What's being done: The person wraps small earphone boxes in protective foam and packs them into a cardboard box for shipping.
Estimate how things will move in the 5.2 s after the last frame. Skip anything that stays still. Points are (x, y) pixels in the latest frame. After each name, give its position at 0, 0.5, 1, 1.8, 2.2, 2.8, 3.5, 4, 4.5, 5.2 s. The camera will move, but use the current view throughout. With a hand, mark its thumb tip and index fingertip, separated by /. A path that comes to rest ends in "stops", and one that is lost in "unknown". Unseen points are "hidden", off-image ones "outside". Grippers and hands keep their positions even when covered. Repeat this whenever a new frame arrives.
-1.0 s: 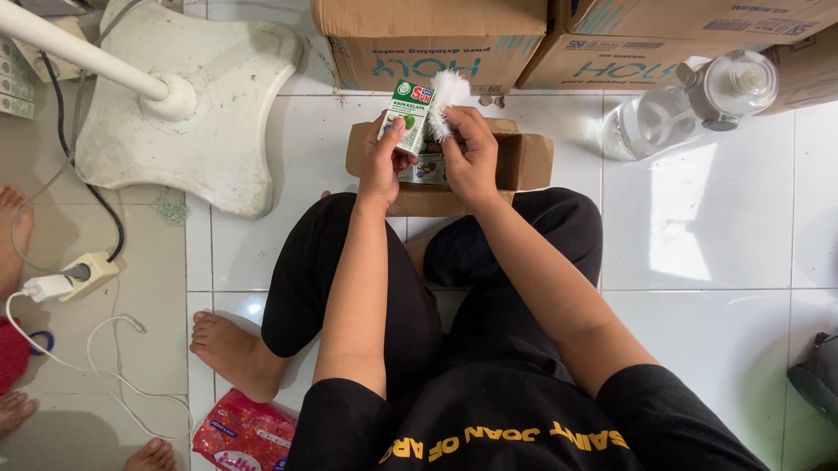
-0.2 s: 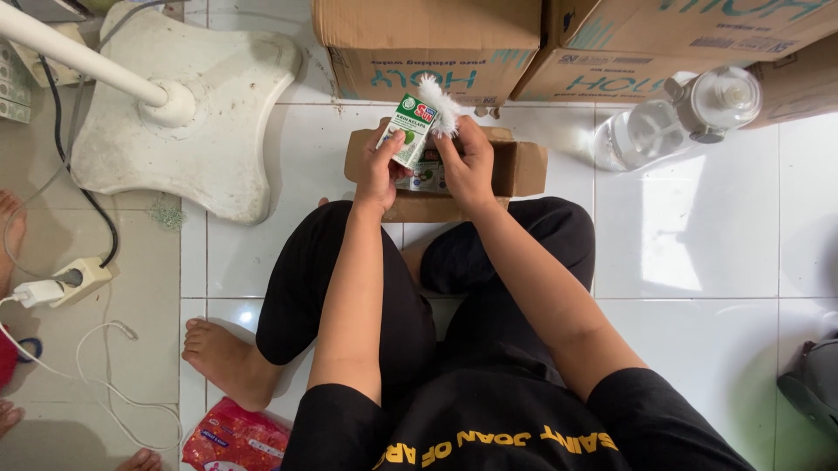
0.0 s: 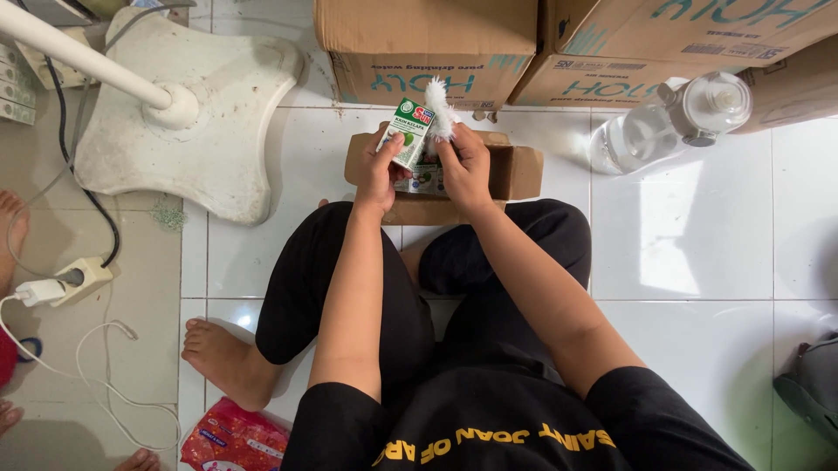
left hand: (403, 133)/(401, 123) (401, 132)/(397, 123) (411, 135)/(407, 124) (421, 146)/(413, 122) (417, 139)/(409, 112) (405, 133)/(403, 118) (403, 131)/(409, 120) (396, 127)/(405, 126) stops
right hand: (438, 134)/(433, 142) (431, 129)/(433, 121) (444, 125)/(458, 136) (441, 129)/(451, 133) (447, 122)/(446, 125) (444, 121)/(446, 127) (438, 127)/(448, 133) (435, 132)/(431, 142) (436, 127)/(438, 148) (430, 131)/(427, 150)

